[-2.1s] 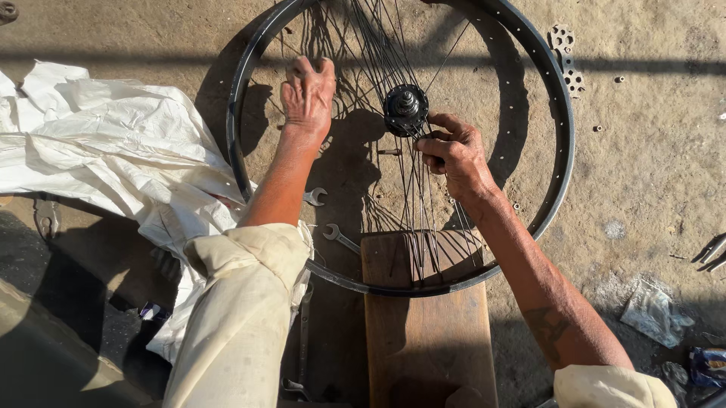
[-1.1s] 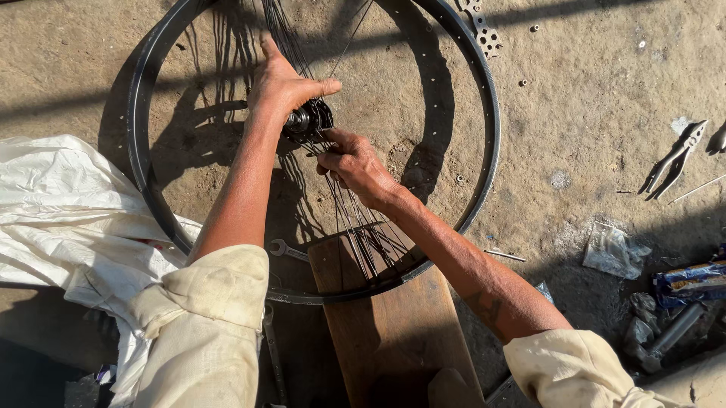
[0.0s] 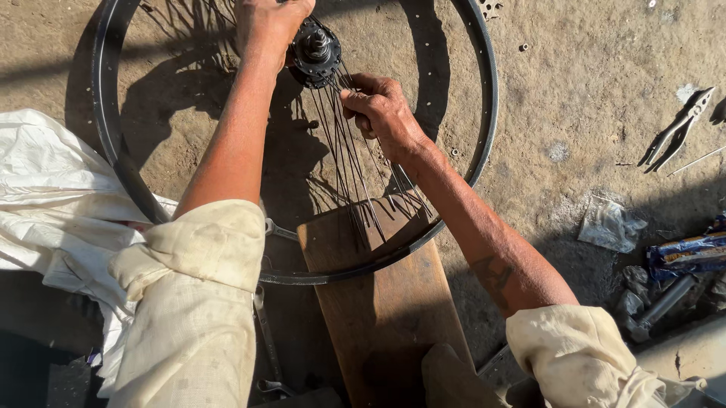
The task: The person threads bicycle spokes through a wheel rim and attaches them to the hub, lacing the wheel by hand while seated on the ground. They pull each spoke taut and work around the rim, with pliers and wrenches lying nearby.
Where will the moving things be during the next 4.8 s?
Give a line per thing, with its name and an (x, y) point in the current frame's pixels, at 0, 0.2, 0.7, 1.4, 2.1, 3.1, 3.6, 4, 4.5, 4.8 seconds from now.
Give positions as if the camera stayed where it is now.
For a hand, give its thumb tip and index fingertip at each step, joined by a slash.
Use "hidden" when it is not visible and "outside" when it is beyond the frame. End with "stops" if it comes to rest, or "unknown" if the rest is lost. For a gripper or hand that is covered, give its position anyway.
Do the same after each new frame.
black wheel hub with spokes: (314, 54) (312, 54) (318, 50) (306, 59) (316, 58) (306, 56) (295, 55) (300, 54) (319, 67) (313, 48)
left hand: (309, 1)/(290, 1) (273, 73)/(277, 88) (363, 121)/(373, 128) (283, 150)/(280, 122) (300, 142)/(292, 124) (326, 83)/(327, 97) (310, 83)/(314, 81) (319, 115)/(278, 84) (309, 117)/(282, 82) (310, 103)/(286, 61)
right hand: (344, 95)/(342, 80) (343, 93)/(337, 77) (346, 86)/(343, 80) (327, 105)/(324, 97) (335, 111)/(330, 98) (366, 135)/(358, 124) (368, 181)/(365, 189) (371, 185)/(357, 185) (350, 212)/(339, 212) (345, 203)/(335, 203)

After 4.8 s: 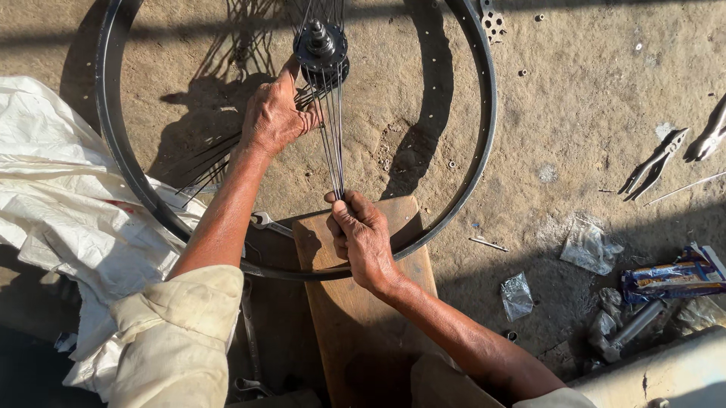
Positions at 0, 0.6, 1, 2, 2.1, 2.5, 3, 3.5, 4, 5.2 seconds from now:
black wheel hub with spokes: (321, 51) (306, 56) (306, 57) (308, 53) (308, 49) (293, 48) (306, 50) (296, 53) stops
left hand: (312, 105)/(291, 62) (314, 113)/(292, 92) (302, 108)/(279, 84) (307, 100)/(289, 73) (313, 99)/(279, 71) (291, 123)/(262, 121) (277, 136)/(270, 126) (303, 101)/(288, 92) (311, 92)/(310, 76) (311, 98)/(298, 85)
right hand: (339, 205)/(329, 204) (370, 184)/(362, 188) (364, 191)/(354, 196) (371, 184)/(363, 184) (373, 179)/(363, 179) (362, 172)/(352, 171) (363, 184)/(354, 186) (356, 187)/(351, 190) (357, 188)/(355, 175) (345, 130)/(348, 119)

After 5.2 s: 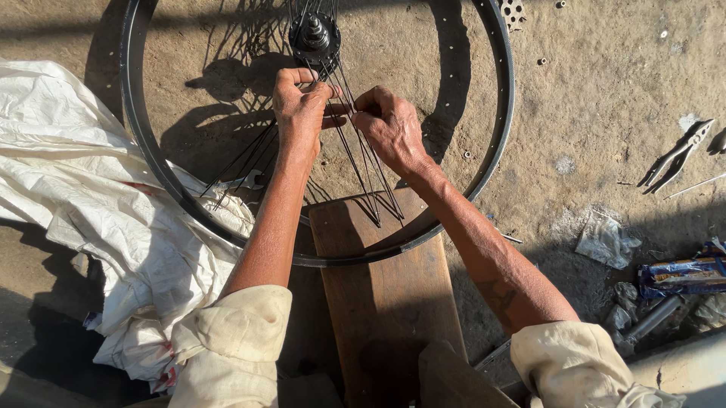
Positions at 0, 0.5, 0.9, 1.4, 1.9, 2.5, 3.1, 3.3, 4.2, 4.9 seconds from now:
left hand: (326, 88)/(313, 74) (324, 83)/(319, 79) (323, 84)/(320, 76) (328, 103)/(323, 97) (312, 122)/(318, 123) (276, 116)/(272, 120) (349, 142)/(354, 144) (354, 141)/(359, 141) stops
right hand: (359, 119)/(362, 108) (353, 127)/(348, 72) (400, 92)/(392, 49) (366, 117)/(356, 109) (379, 123)/(369, 110) (385, 146)/(376, 137) (367, 152)/(359, 140) stops

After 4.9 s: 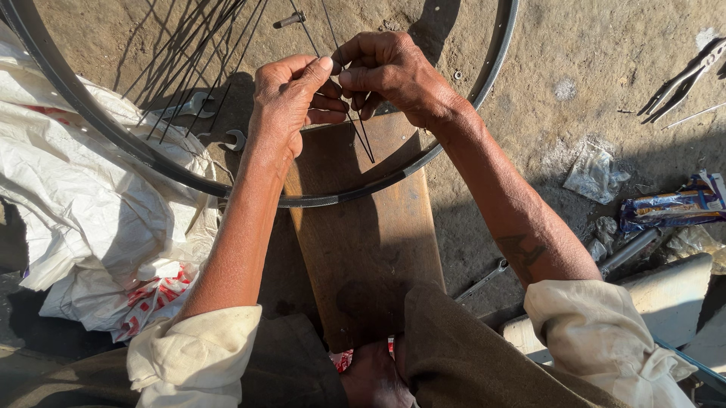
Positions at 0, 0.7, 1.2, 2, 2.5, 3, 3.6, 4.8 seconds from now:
black bicycle wheel rim: (261, 32) (261, 32) (257, 14) (272, 33) (279, 33) (287, 33) (261, 6) (253, 12)
left hand: (325, 62)/(334, 66) (328, 65)/(344, 73) (330, 70)/(336, 83) (316, 64)/(316, 68) (265, 7)/(270, 23) outside (308, 34)/(299, 40) (366, 72)/(371, 79)
right hand: (341, 76)/(336, 63) (333, 90)/(327, 50) (461, 115)/(463, 104) (457, 106)/(442, 105) unknown

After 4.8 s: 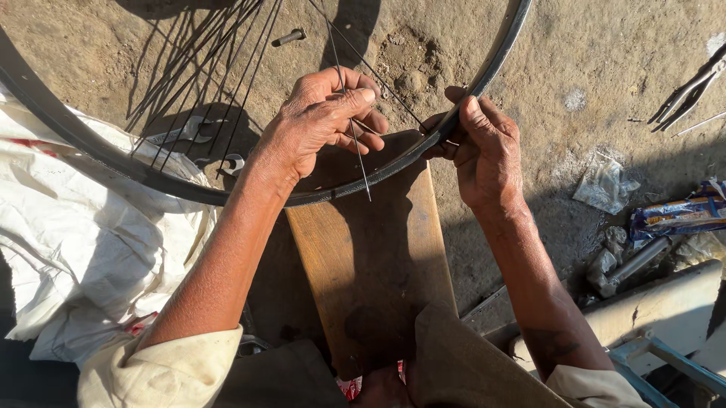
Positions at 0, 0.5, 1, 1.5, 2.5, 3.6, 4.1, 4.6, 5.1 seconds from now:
black bicycle wheel rim: (252, 32) (249, 6) outside outside outside outside outside outside outside
left hand: (371, 88)/(375, 94) (346, 80)/(343, 90) (309, 33)/(311, 55) (315, 25)/(326, 25) (303, 1)/(322, 1) outside (357, 66)/(359, 66) (347, 72)/(349, 71) (286, 49)/outside
right hand: (474, 102)/(448, 93) (450, 94)/(447, 74) (458, 70)/(469, 45) (445, 83)/(447, 57) (454, 111)/(446, 75) (451, 95)/(445, 83) (434, 92)/(432, 99) (460, 81)/(432, 90) (447, 89)/(424, 95)

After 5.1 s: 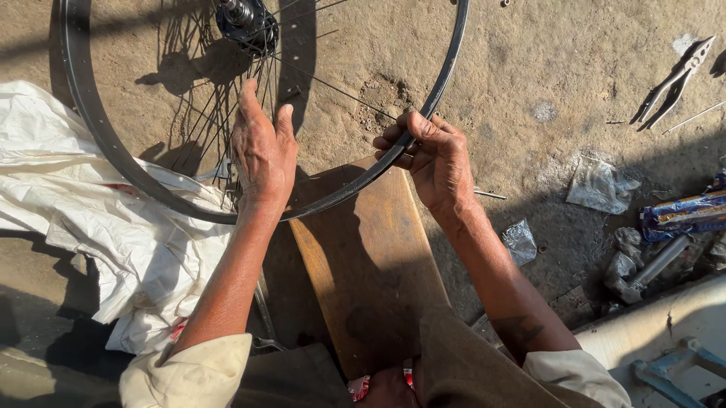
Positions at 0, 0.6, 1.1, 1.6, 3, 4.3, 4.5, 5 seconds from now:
black bicycle wheel rim: (264, 45) (259, 55) (261, 56) (256, 61) (254, 46) (262, 51) (262, 51) (251, 52)
left hand: (288, 100)/(250, 72) (304, 108)/(317, 113) (297, 103)/(271, 93) (361, 127)/(362, 129) (295, 77)/(302, 94) (300, 87)/(307, 87) (296, 89)/(301, 84) (301, 87)/(301, 89)
right hand: (416, 113)/(402, 121) (408, 139)/(397, 145) (416, 140)/(405, 143) (415, 147)/(406, 153) (406, 69)/(375, 50) (349, 52)/(343, 60) (350, 54)/(343, 58) (348, 54)/(340, 47)

